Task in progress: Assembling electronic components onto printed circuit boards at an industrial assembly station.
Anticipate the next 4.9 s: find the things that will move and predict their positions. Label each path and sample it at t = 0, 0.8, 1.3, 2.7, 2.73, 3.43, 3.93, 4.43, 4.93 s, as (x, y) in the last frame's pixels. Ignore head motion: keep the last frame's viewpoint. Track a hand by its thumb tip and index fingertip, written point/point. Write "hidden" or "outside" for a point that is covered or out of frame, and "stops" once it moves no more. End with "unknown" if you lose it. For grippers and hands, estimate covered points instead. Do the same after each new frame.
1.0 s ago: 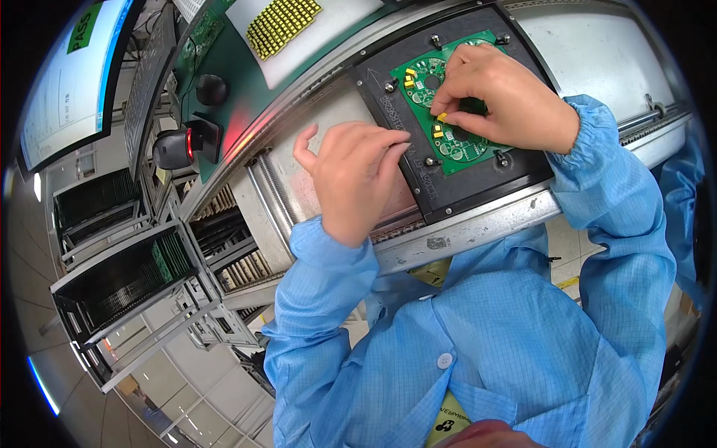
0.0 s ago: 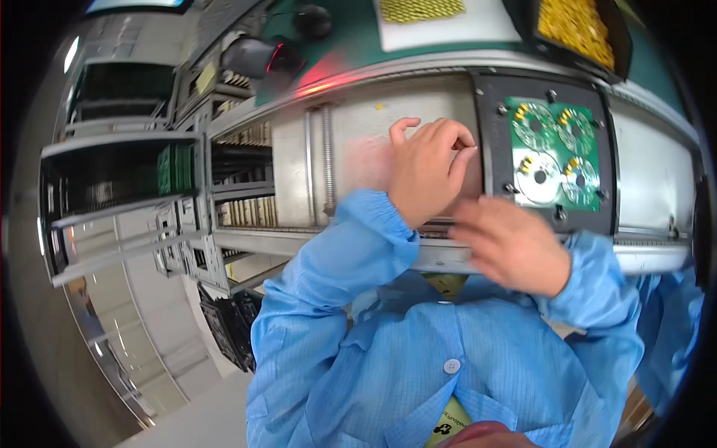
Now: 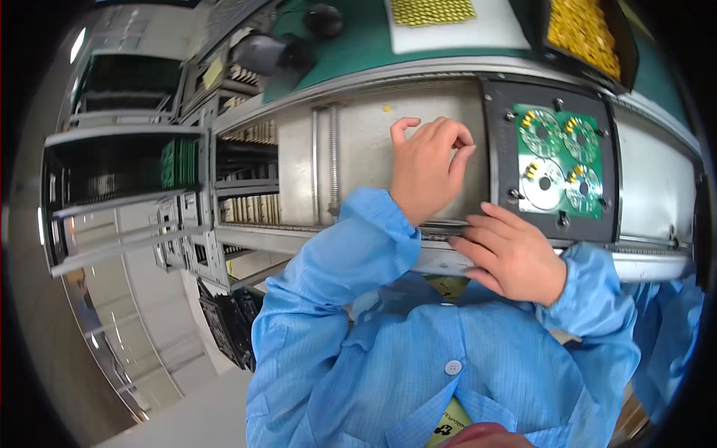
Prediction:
small yellow capacitor: (387, 109) (400, 113) (411, 114) (443, 156) stops
left hand: (463, 151)/(463, 145) (396, 119)/(400, 108) (413, 119)/(425, 102) (446, 173)/(452, 168) (445, 174)/(451, 167) (444, 177)/(446, 167) stops
right hand: (480, 265)/(468, 238) (610, 378)/(612, 307) (565, 396)/(586, 352) (464, 179)/(460, 161) stops

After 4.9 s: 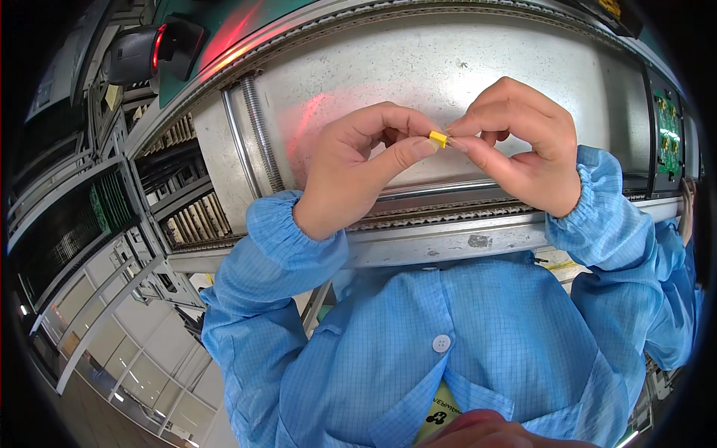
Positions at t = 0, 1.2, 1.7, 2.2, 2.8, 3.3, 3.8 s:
small yellow capacitor: (438, 139) (436, 151) (437, 144) (439, 146) (440, 151) (439, 149) (366, 73)
left hand: (430, 151)/(432, 128) (427, 150)/(442, 164) (429, 141)/(441, 143) (421, 140)/(434, 147) (421, 142)/(433, 151) (426, 151)/(427, 141) (358, 80)/(360, 77)
right hand: (458, 143)/(453, 128) (462, 142)/(446, 134) (455, 145)/(443, 132) (456, 155)/(459, 139) (459, 161)/(460, 152) (452, 160)/(459, 140) (445, 147)/(445, 127)

